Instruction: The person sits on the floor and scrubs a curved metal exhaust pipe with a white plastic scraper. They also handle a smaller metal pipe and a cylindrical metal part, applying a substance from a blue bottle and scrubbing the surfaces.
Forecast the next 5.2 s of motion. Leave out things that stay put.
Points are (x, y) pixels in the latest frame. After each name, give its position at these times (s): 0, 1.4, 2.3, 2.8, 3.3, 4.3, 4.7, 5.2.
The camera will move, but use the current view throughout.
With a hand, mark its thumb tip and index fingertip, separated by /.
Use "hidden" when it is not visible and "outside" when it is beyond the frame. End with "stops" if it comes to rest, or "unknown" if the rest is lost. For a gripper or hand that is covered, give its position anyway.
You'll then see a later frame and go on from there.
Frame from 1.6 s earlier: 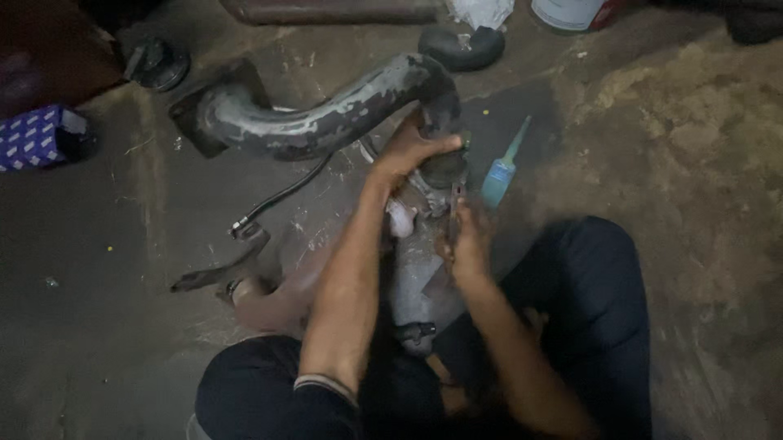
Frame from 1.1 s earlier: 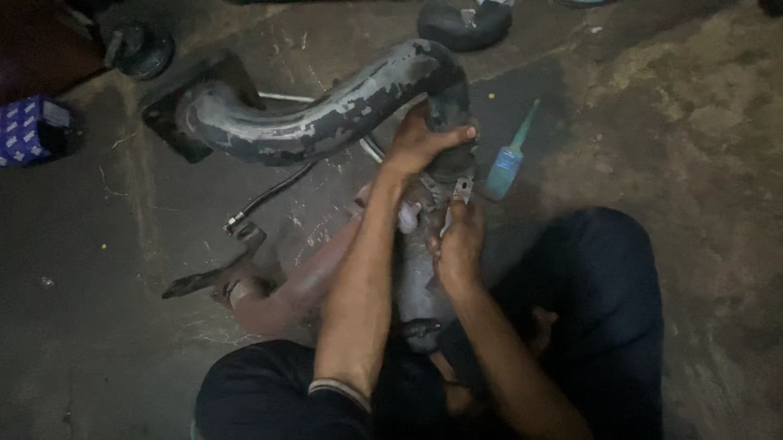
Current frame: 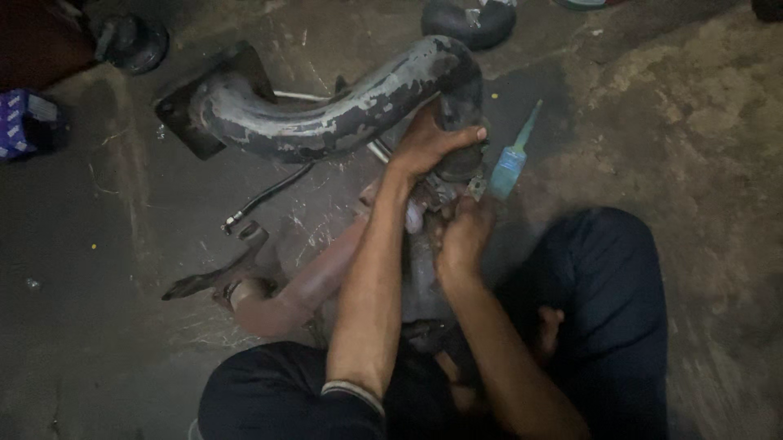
curved black exhaust pipe with peeling paint: (351, 115) (346, 112) (353, 111) (358, 114) (356, 109) (363, 101) (352, 106) (352, 112)
flat white scraper blade: (473, 192) (475, 211) (475, 190) (476, 189) (477, 185) (473, 190) (472, 185) (468, 190)
left hand: (483, 138)/(455, 91) (481, 139)/(455, 92) (483, 137)/(452, 91) (481, 140)/(455, 86) (482, 140)/(455, 88) (473, 136)/(469, 100) (476, 134)/(461, 94) (480, 140)/(461, 92)
right hand: (464, 197)/(459, 190) (470, 209)/(462, 194) (457, 191)/(450, 192) (464, 186)/(461, 182) (466, 195)/(476, 180) (483, 190)/(471, 189) (480, 186)/(465, 199) (480, 195)/(466, 205)

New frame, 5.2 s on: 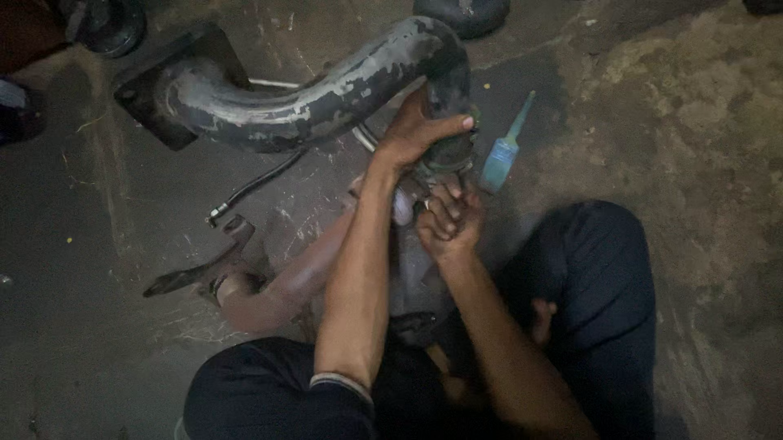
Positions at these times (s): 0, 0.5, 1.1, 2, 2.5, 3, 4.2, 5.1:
flat white scraper blade: (460, 181) (462, 178) (465, 175) (470, 171) (476, 170) (478, 168) (479, 168) hidden
left hand: (472, 129)/(453, 81) (470, 125)/(453, 81) (469, 124)/(450, 79) (468, 126)/(451, 81) (466, 123)/(446, 80) (464, 133)/(449, 91) (465, 131)/(458, 100) (463, 139)/(448, 97)
right hand: (472, 185)/(458, 196) (458, 181)/(468, 179) (471, 166)/(469, 173) (481, 167)/(473, 169) (470, 159)/(481, 166) (464, 165)/(473, 175) (470, 163)/(473, 170) (444, 183)/(464, 148)

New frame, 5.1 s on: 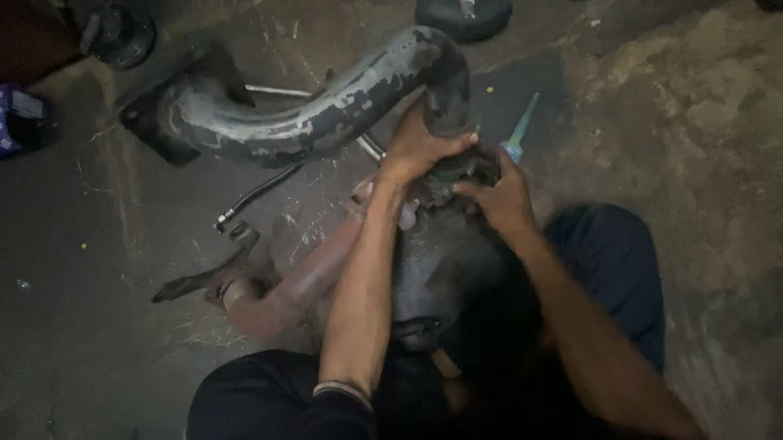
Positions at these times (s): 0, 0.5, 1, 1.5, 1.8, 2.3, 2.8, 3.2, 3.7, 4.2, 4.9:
curved black exhaust pipe with peeling paint: (339, 110) (348, 108) (350, 106) (317, 94) stops
flat white scraper blade: hidden hidden (494, 178) hidden hidden hidden hidden (514, 180) (506, 171) (497, 161) (493, 173)
left hand: (474, 144)/(458, 101) (487, 145)/(442, 77) (483, 142)/(446, 81) (451, 190)/(448, 193) (445, 184)/(446, 181) (446, 177)/(448, 177) (455, 173)/(467, 182) (456, 170)/(468, 186) (452, 172)/(468, 181) (455, 176)/(461, 182) (449, 178)/(456, 189)
right hand: (454, 188)/(474, 152) (449, 185)/(466, 165) (481, 174)/(471, 178) (531, 168)/(526, 173) (521, 164)/(514, 171) (513, 173)/(507, 179) (509, 177)/(501, 183) (499, 181)/(490, 186) (482, 182)/(471, 182) (496, 178)/(493, 155) (487, 178)/(483, 169)

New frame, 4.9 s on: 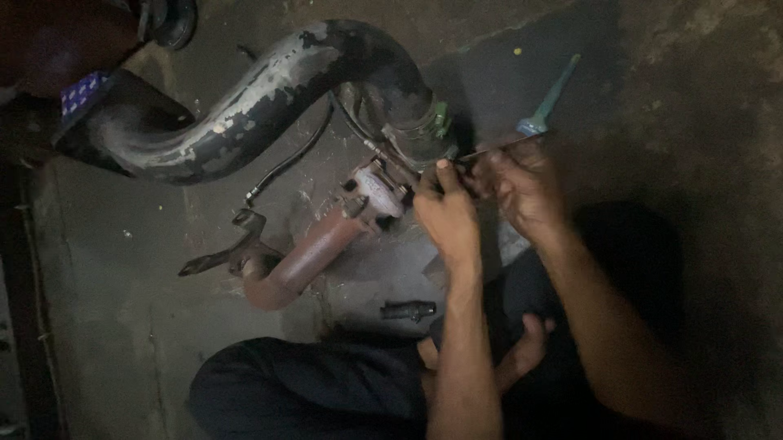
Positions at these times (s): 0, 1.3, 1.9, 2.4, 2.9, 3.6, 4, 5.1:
flat white scraper blade: (499, 147) (503, 122) (506, 121) (500, 127) (522, 152) (444, 180) (445, 180) (452, 179)
left hand: (444, 159)/(458, 168) (458, 157)/(462, 165) (459, 158)/(465, 162) (456, 159)/(470, 168) (434, 175)/(439, 177) (431, 184)/(432, 173) (436, 181)/(440, 171) (454, 185)/(439, 169)
right hand: (492, 153)/(487, 143) (480, 144)/(487, 128) (480, 142)/(494, 121) (480, 147)/(498, 119) (496, 169)/(500, 174) (482, 186)/(472, 179) (483, 185)/(474, 179) (480, 186)/(467, 181)

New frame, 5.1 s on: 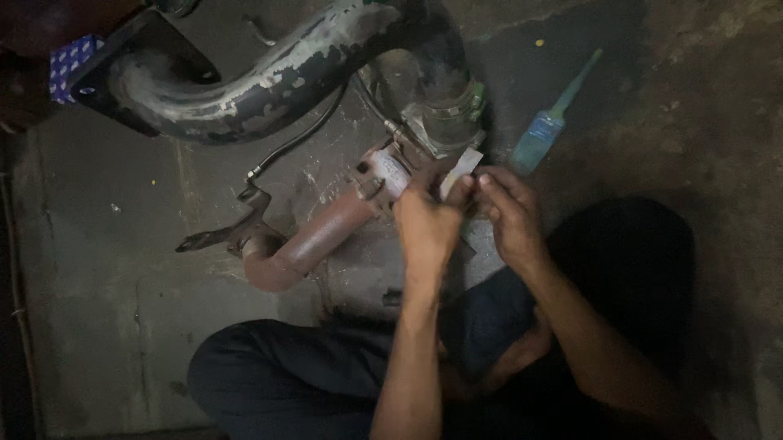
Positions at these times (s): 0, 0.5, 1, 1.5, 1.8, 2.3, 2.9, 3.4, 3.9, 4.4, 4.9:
curved black exhaust pipe with peeling paint: (291, 73) (291, 73) (291, 73) (291, 73) (291, 73) (291, 73) (291, 73) (291, 73) (291, 73) (308, 78) (320, 62)
flat white scraper blade: (460, 174) (464, 172) (463, 172) (462, 169) (468, 172) (474, 175) (473, 175) (468, 171) (509, 230) (514, 214) (514, 214)
left hand: (463, 180)/(448, 163) (462, 177)/(454, 168) (455, 167)/(456, 172) (449, 166)/(461, 172) (460, 167)/(469, 176) (465, 175)/(466, 184) (461, 176)/(464, 184) (453, 167)/(463, 172) (429, 228)/(428, 227) (247, 159)/(242, 69) (279, 146)/(258, 81)
right hand: (486, 183)/(473, 177) (498, 175)/(478, 172) (491, 178)/(474, 175) (494, 177)/(477, 175) (496, 175)/(476, 180) (488, 181)/(477, 183) (483, 172)/(463, 172) (472, 161)/(480, 171) (499, 216)/(512, 216) (452, 161)/(494, 91) (456, 151)/(488, 85)

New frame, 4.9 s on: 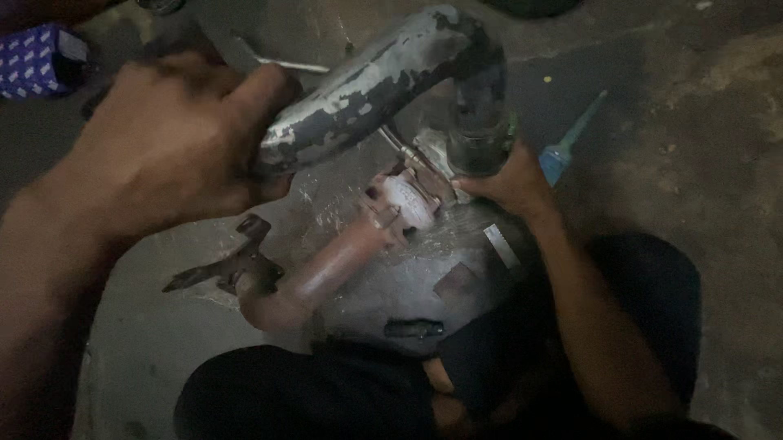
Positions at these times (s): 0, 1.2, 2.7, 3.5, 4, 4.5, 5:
curved black exhaust pipe with peeling paint: (355, 94) (341, 96) (556, 124) (236, 187) (281, 124) (415, 128) outside
rust-red pipe with turbo housing and hoses: (349, 253) (317, 274) (311, 281) (301, 288) (284, 301) (297, 297) (307, 285)
left hand: (281, 172)/(266, 99) (305, 247)/(198, 208) (340, 265)/(334, 226) (356, 235)/(348, 220) (348, 250)/(340, 218) (356, 245)/(344, 216) (350, 257)/(340, 224)
right hand: (455, 183)/(490, 119) (268, 194)/(246, 108) (752, 241)/(713, 140) (318, 190)/(278, 91) (242, 137)/(254, 95) (330, 96)/(360, 60) outside

